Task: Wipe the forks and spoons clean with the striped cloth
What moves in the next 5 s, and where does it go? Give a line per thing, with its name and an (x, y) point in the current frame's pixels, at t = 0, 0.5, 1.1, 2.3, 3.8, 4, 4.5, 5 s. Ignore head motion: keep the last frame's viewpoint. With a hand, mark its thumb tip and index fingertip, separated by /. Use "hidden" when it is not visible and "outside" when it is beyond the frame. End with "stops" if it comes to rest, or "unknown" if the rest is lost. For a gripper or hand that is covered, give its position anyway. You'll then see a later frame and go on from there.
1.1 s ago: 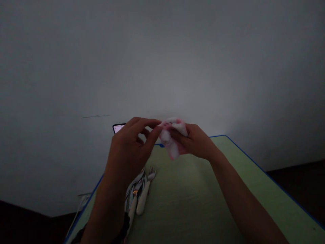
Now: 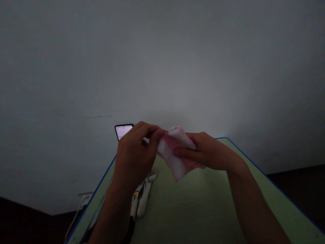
pink and white striped cloth: (177, 151) (179, 153) (186, 161) (193, 167) (189, 164) (193, 161) (193, 166) (194, 167)
fork with white handle: (173, 138) (175, 139) (179, 145) (176, 149) (179, 146) (174, 142) (181, 150) (182, 150)
left hand: (162, 133)/(162, 135) (165, 135)/(165, 138) (169, 143)/(166, 146) (164, 143)/(161, 155) (170, 145)/(169, 131) (162, 141)/(160, 129) (176, 154)/(174, 147) (176, 154)/(174, 147)
right hand: (177, 154)/(179, 154) (178, 152)/(177, 155) (186, 160)/(182, 159) (184, 162)/(181, 161) (181, 158)/(179, 156) (186, 156)/(180, 152) (184, 158)/(185, 159) (184, 159)/(185, 159)

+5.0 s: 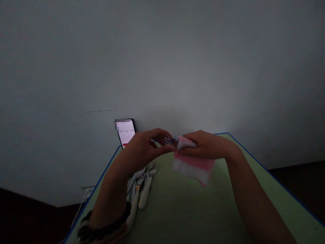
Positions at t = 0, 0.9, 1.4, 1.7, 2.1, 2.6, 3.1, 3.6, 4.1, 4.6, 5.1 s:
pink and white striped cloth: (193, 161) (189, 159) (189, 159) (187, 158) (184, 153) (183, 151) (186, 151) (185, 153) (189, 155) stops
fork with white handle: (181, 144) (179, 142) (179, 142) (180, 140) (178, 137) (176, 135) (179, 136) (178, 133) (179, 137) stops
left hand: (175, 148)/(173, 141) (175, 148)/(174, 138) (175, 148)/(173, 138) (175, 146)/(173, 133) (174, 142)/(168, 131) (172, 138)/(166, 128) (170, 141)/(169, 128) (169, 135)/(173, 132) (170, 138)/(169, 139) (171, 134)/(172, 144) (176, 139)/(177, 149)
right hand: (183, 153)/(184, 153) (179, 152)/(180, 152) (179, 153)/(179, 151) (179, 151)/(178, 149) (176, 148)/(178, 145) (178, 147)/(178, 144) (179, 142)/(178, 144) (176, 147)/(175, 145) (180, 145)/(181, 147) (180, 146)/(180, 148) (182, 146)/(183, 148)

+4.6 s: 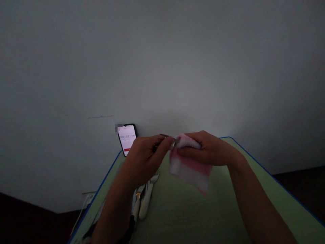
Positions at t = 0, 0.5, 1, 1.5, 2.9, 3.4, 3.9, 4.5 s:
pink and white striped cloth: (189, 163) (191, 162) (190, 162) (191, 156) (187, 161) (188, 153) (189, 156) (191, 153)
fork with white handle: (178, 144) (180, 145) (180, 144) (183, 139) (178, 143) (166, 140) (170, 141) (164, 137)
left hand: (172, 141)/(173, 151) (177, 145)/(178, 155) (179, 145)/(176, 157) (170, 138)/(170, 142) (174, 146)/(171, 156) (153, 136)/(147, 157) (156, 135)/(149, 155) (150, 134)/(142, 154)
right hand: (181, 154)/(181, 154) (183, 153)/(184, 154) (181, 153)/(183, 154) (182, 146)/(185, 149) (177, 152)/(181, 153) (180, 152)/(184, 148) (181, 149)/(184, 147) (183, 148)/(186, 145)

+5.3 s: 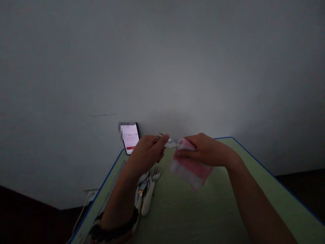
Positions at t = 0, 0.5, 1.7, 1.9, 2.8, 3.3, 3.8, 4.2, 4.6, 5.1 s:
pink and white striped cloth: (191, 165) (190, 164) (196, 163) (197, 168) (189, 164) (186, 164) (191, 156) (188, 147) (182, 146) (177, 152)
fork with white handle: (178, 145) (179, 144) (180, 140) (179, 147) (182, 145) (182, 145) (183, 141) (179, 135) (177, 135) (172, 137)
left hand: (171, 136)/(163, 158) (175, 147)/(174, 130) (171, 141)/(163, 132) (172, 146)/(168, 150) (174, 149)/(176, 138) (175, 148)/(174, 139) (170, 138)/(172, 138) (170, 132)/(168, 147) (172, 134)/(171, 145) (166, 132)/(163, 147)
right hand: (178, 155)/(187, 156) (179, 154)/(181, 154) (185, 152)/(185, 151) (185, 159)/(188, 160) (180, 155)/(183, 152) (178, 158)/(179, 152) (181, 149)/(184, 147) (183, 142)/(183, 141) (177, 141)/(179, 141) (172, 146)/(175, 146)

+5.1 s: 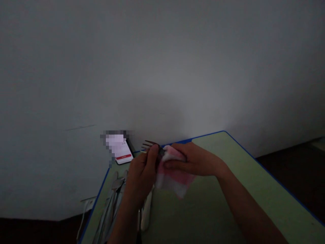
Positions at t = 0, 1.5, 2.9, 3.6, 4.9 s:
pink and white striped cloth: (174, 171) (180, 169) (176, 158) (182, 132) (182, 159)
fork with white handle: (167, 153) (172, 158) (144, 143) (156, 137) (166, 163)
left hand: (159, 148)/(158, 167) (171, 158)/(177, 168) (139, 143)/(144, 143) (161, 148)/(158, 136) (167, 169)/(166, 170)
right hand: (168, 167)/(170, 162) (174, 169)/(177, 163) (175, 149)/(171, 146) (188, 126)/(184, 122) (182, 160)/(178, 156)

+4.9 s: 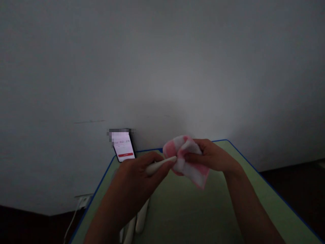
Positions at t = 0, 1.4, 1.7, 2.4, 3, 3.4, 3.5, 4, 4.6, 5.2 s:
pink and white striped cloth: (186, 159) (188, 133) (190, 132) (194, 132) (191, 133) (185, 136) (183, 137) (185, 138) (178, 139) (180, 138)
fork with white handle: (171, 161) (176, 148) (167, 139) (188, 155) (184, 152) (182, 147) (181, 147) (182, 151) (181, 146) (183, 142)
left hand: (172, 167)/(170, 168) (171, 151)/(171, 157) (154, 145)/(154, 152) (183, 176)/(184, 180) (181, 166)/(176, 177) (179, 165)/(175, 178) (180, 166)/(177, 177) (179, 169)/(178, 183) (180, 168)/(177, 183) (181, 166)/(176, 178)
right hand: (186, 160)/(182, 156) (200, 127)/(188, 135) unknown

